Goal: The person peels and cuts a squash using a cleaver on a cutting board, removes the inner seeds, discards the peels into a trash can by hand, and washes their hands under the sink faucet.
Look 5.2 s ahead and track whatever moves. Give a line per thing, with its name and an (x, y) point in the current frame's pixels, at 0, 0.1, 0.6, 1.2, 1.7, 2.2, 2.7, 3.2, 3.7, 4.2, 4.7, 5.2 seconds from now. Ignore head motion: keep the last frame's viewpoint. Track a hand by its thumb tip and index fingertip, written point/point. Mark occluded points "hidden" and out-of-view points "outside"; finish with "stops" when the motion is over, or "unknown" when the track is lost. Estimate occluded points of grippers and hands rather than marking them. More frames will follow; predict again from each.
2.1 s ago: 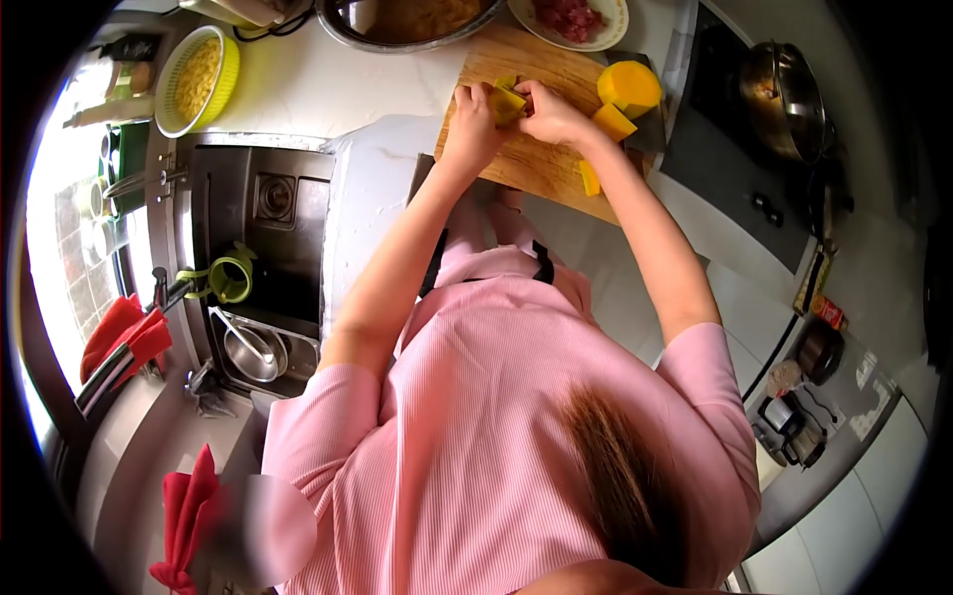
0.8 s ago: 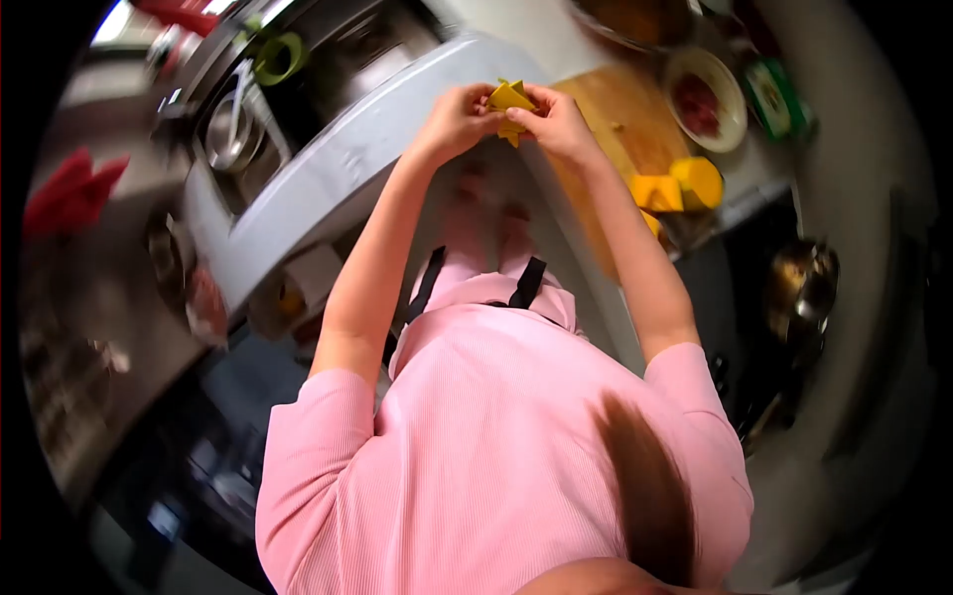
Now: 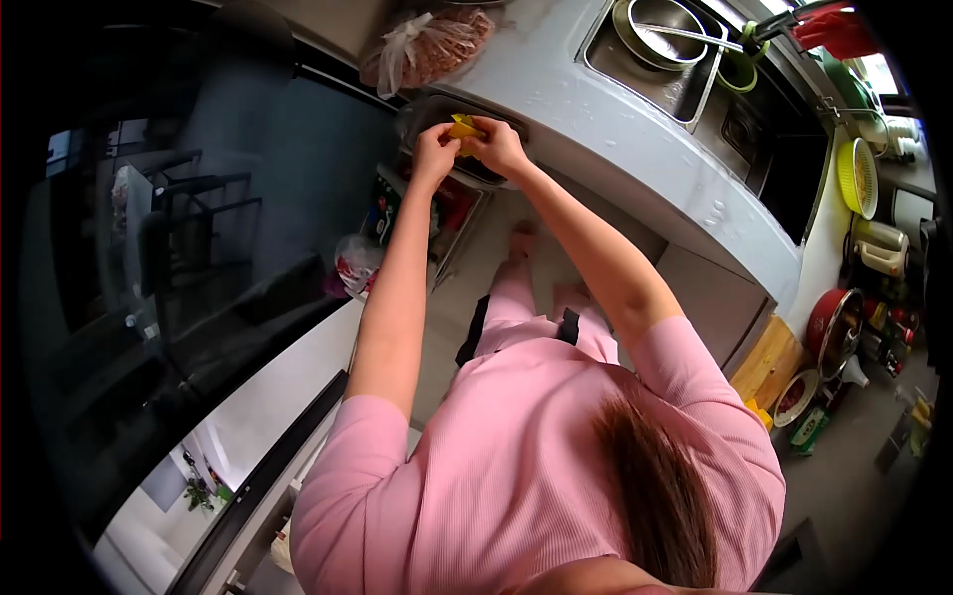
small squash scraps: hidden hidden hidden (778, 373) (770, 374) (764, 371) (781, 359) (779, 356) (778, 351) (760, 360) (747, 262) (476, 153)
left hand: (457, 138)/(455, 124) (447, 134)/(447, 123) (466, 134)/(456, 130) (773, 367)/(777, 371) (758, 360)/(763, 370) (757, 353)/(756, 364) (772, 362)/(773, 361) (769, 361)/(770, 359) (768, 357)/(770, 354) (758, 360)/(758, 356) (740, 251)/(738, 249) (468, 153)/(469, 145)
right hand: (465, 137)/(472, 118) (464, 138)/(469, 120) (514, 148)/(507, 135) (776, 383)/(783, 376) (753, 378)/(761, 371) (749, 378)/(756, 375) (751, 381)/(758, 375) (754, 377)/(757, 378) (749, 373)/(752, 372) (746, 367)/(747, 368) (748, 261)/(742, 257) (486, 142)/(483, 149)

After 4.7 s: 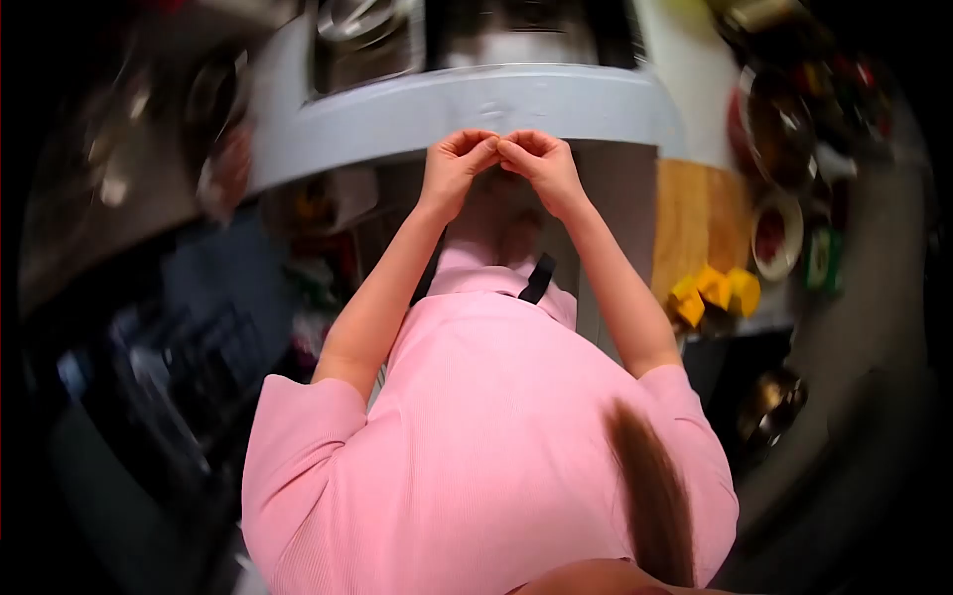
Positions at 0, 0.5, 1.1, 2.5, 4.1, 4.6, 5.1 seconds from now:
small squash scraps: (499, 146) (291, 222) hidden hidden hidden hidden hidden
left hand: (491, 140)/(495, 138) (290, 224)/(290, 217) (295, 213)/(294, 214) outside outside (489, 32)/(492, 18) (482, 3)/outside
right hand: (504, 143)/(501, 143) (288, 212)/(293, 216) (284, 206)/(294, 201) outside outside (535, 11)/(528, 10) outside

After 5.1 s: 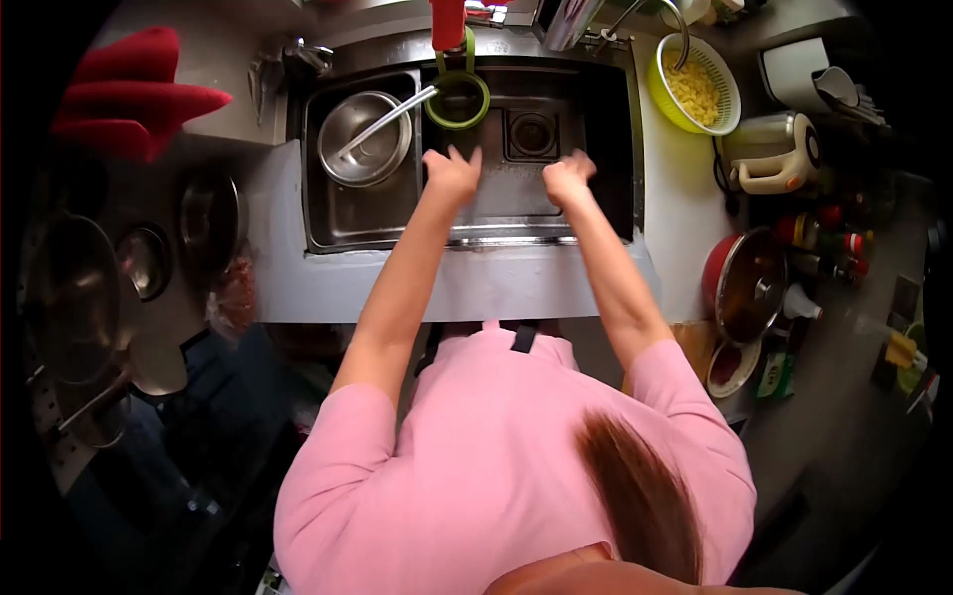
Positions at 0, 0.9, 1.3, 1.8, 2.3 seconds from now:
left hand: (489, 177)/(486, 160) (518, 164)/(505, 137) (608, 287)/(637, 267) (612, 567)/(627, 558) (630, 591)/(638, 584)
right hand: (519, 161)/(511, 152) (506, 172)/(514, 149) (638, 319)/(642, 271) (605, 577)/(623, 562) (626, 594)/(636, 582)

